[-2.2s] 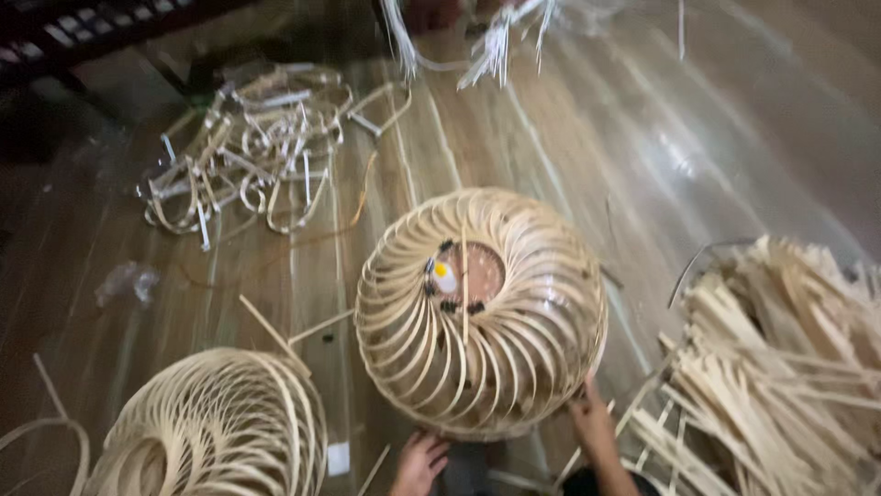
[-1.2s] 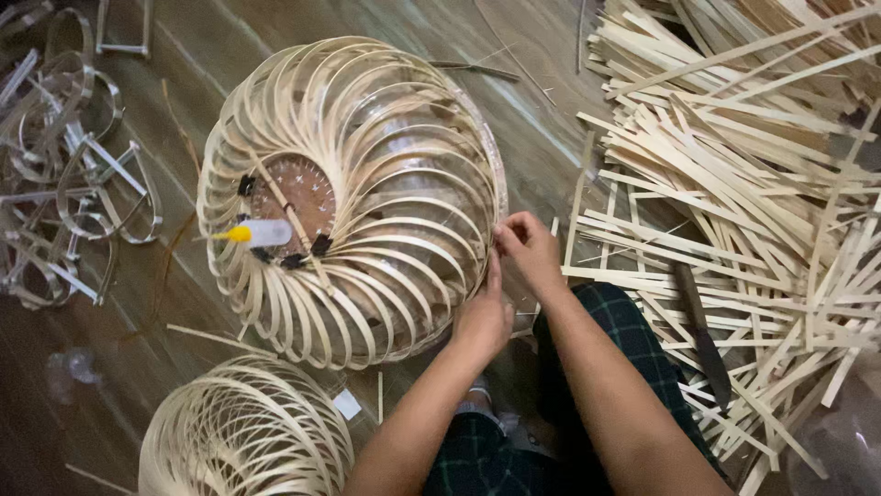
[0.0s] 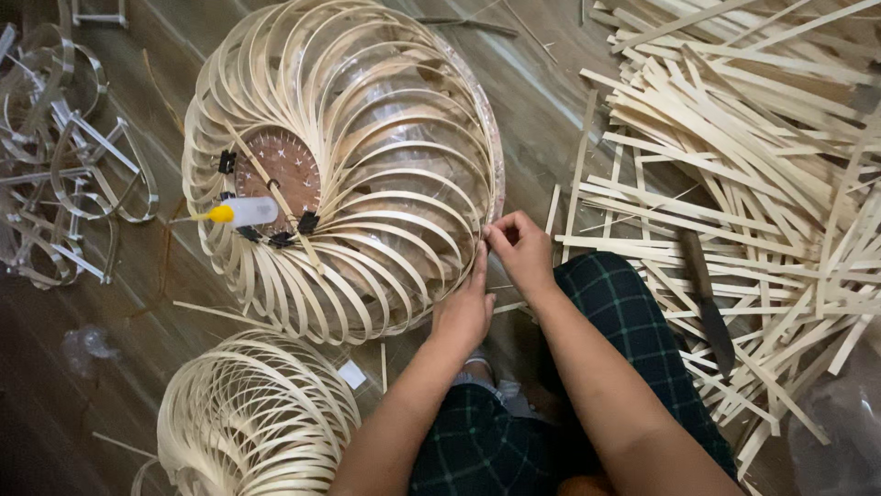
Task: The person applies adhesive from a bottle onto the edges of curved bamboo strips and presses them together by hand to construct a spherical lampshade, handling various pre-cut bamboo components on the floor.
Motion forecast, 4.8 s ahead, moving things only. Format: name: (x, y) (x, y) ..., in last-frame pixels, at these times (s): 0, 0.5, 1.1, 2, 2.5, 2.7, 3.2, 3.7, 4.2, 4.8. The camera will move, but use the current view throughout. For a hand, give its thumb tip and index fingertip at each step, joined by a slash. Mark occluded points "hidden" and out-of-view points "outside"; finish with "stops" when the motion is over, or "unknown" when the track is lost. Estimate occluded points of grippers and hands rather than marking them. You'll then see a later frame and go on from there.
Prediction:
left hand: (495, 299)/(476, 238) (495, 299)/(477, 240) (478, 322)/(464, 267) (474, 308)/(471, 268) (463, 327)/(456, 280) (464, 323)/(458, 279) (450, 336)/(437, 295) (443, 332)/(440, 297) (441, 329)/(432, 295) (432, 328)/(414, 301)
right hand: (487, 228)/(497, 231) (499, 226)/(503, 227) (482, 247)/(490, 243) (486, 243)/(494, 246) (475, 258)/(485, 259) (477, 255)/(486, 258) (468, 274)/(477, 279) (468, 270)/(478, 279) (461, 301)/(443, 285) (443, 318)/(417, 304)

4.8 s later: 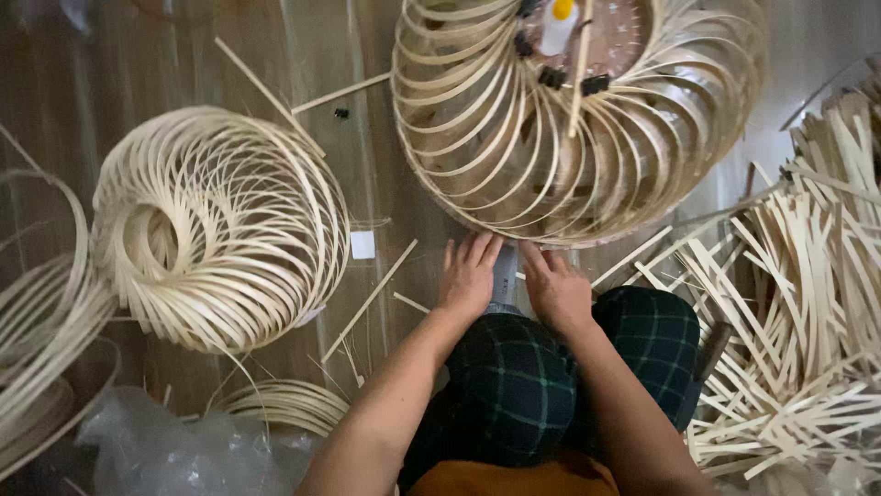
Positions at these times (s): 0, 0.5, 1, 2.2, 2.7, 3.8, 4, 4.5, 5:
left hand: (489, 267)/(498, 233) (486, 269)/(499, 237) (472, 271)/(480, 230) (454, 253)/(450, 214) (446, 243)/(445, 204) (468, 275)/(478, 243) (466, 264)/(477, 233) (464, 257)/(473, 219) (463, 259)/(468, 224)
right hand: (527, 270)/(524, 241) (527, 269)/(521, 239) (509, 270)/(494, 236) (469, 255)/(448, 225) (473, 260)/(451, 224) (498, 279)/(475, 252) (501, 273)/(468, 244) (504, 258)/(475, 228) (493, 260)/(477, 241)

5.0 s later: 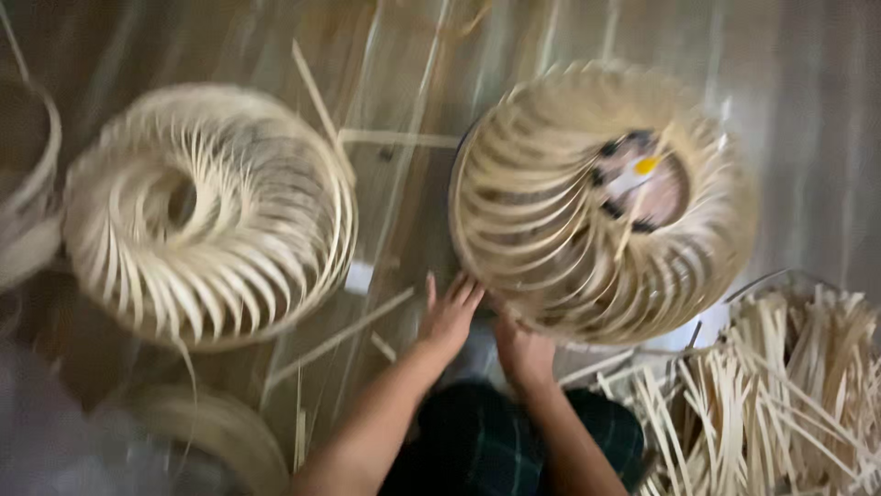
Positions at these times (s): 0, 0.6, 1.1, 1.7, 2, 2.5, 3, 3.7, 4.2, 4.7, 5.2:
glue bottle with yellow nozzle: (632, 175) (632, 175) (632, 175) (632, 175) (632, 175) (632, 175) (632, 175) (632, 175) (632, 175) (632, 175) (683, 210)
left hand: (463, 309)/(479, 280) (459, 302)/(472, 266) (457, 285)/(470, 252) (460, 288)/(471, 253) (450, 279)/(458, 241) (448, 262)/(459, 233) (444, 262)/(460, 232) (446, 255)/(463, 228) (462, 247)/(470, 223) (475, 271)/(481, 245) (482, 265)/(477, 238)
right hand: (505, 319)/(498, 298) (488, 311)/(484, 276) (484, 304)/(481, 269) (474, 305)/(474, 262) (470, 305)/(478, 263) (465, 302)/(474, 256) (459, 304)/(467, 256) (451, 306)/(474, 260) (541, 387)/(549, 353) (672, 270)/(724, 240) (661, 207)/(694, 191)

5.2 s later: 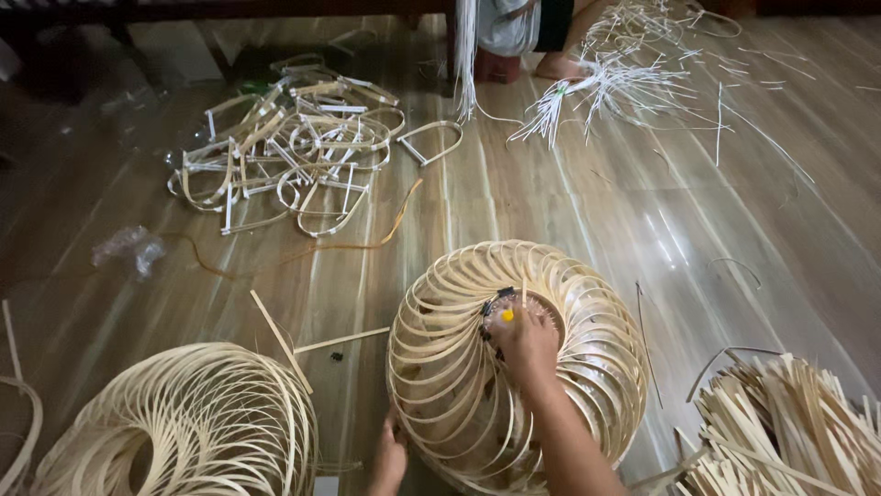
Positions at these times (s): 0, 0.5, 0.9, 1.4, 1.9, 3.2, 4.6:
glue bottle with yellow nozzle: (505, 322) (624, 429) outside outside outside (581, 481) outside
left hand: (406, 421)/(397, 397) (430, 422)/(431, 401) (483, 476)/(486, 432) outside outside outside outside
right hand: (498, 324)/(514, 304) (607, 426)/(620, 406) (614, 495)/(628, 466) outside outside (613, 489)/(624, 486) outside

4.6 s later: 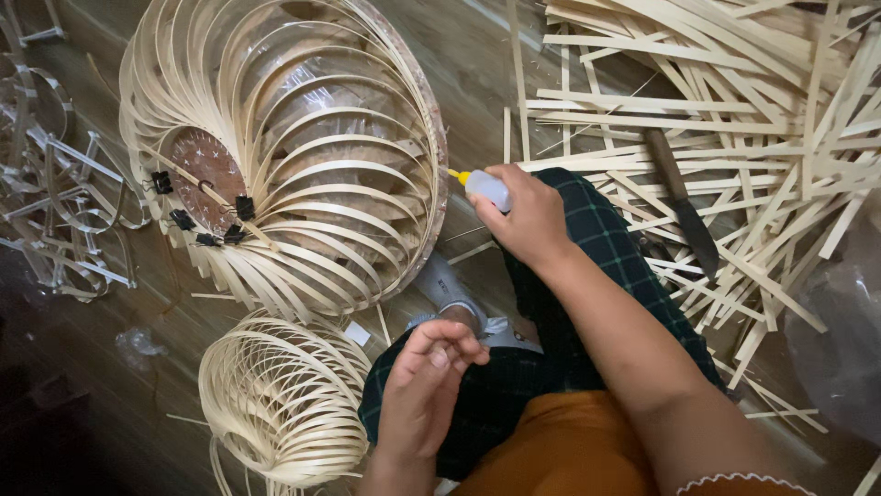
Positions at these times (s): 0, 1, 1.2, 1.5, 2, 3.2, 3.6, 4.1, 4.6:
glue bottle with yellow nozzle: (485, 187) (481, 201) (482, 209) (481, 214) (480, 226) (467, 246) (459, 251) (480, 233) (459, 189)
left hand: (441, 350)/(460, 332) (397, 332)/(394, 307) (393, 332)/(389, 308) (393, 333)/(390, 310) (392, 337)/(387, 314) (376, 351)/(369, 329) (371, 351)/(363, 329) (304, 331)/(301, 320) (349, 294)/(355, 280)
right hand: (473, 199)/(488, 174) (470, 211)/(482, 188) (472, 219)/(483, 197) (470, 224)/(481, 204) (471, 237)/(481, 214) (461, 258)/(470, 232) (453, 263)/(461, 236) (472, 252)/(471, 224) (454, 207)/(454, 178)

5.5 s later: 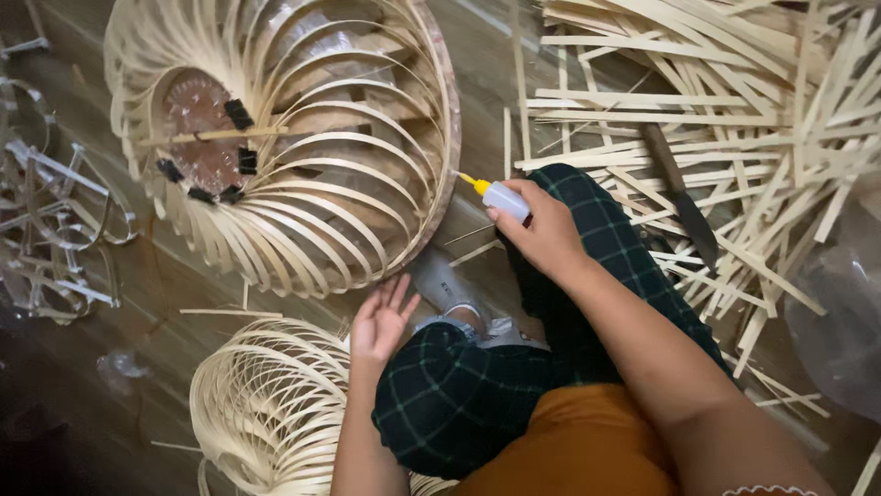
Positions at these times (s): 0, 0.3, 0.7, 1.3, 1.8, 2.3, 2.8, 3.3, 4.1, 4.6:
glue bottle with yellow nozzle: (502, 198) (498, 186) (492, 186) (500, 181) (474, 121) (469, 125) (495, 209) (491, 203) (491, 202) (484, 215)
left hand: (377, 292)/(381, 283) (359, 324)/(364, 301) (391, 403)/(385, 369) (395, 393)/(393, 366) (394, 397)/(393, 371) (394, 395)/(393, 370) (392, 390)/(389, 367) stops
right hand: (492, 212)/(503, 186) (488, 200)/(499, 174) (481, 196)/(492, 175) (490, 189)/(501, 168) (451, 132)/(483, 119) (449, 136)/(479, 122) (487, 222)/(496, 196) (483, 211)/(493, 191) (481, 211)/(492, 190) (474, 225)/(485, 204)

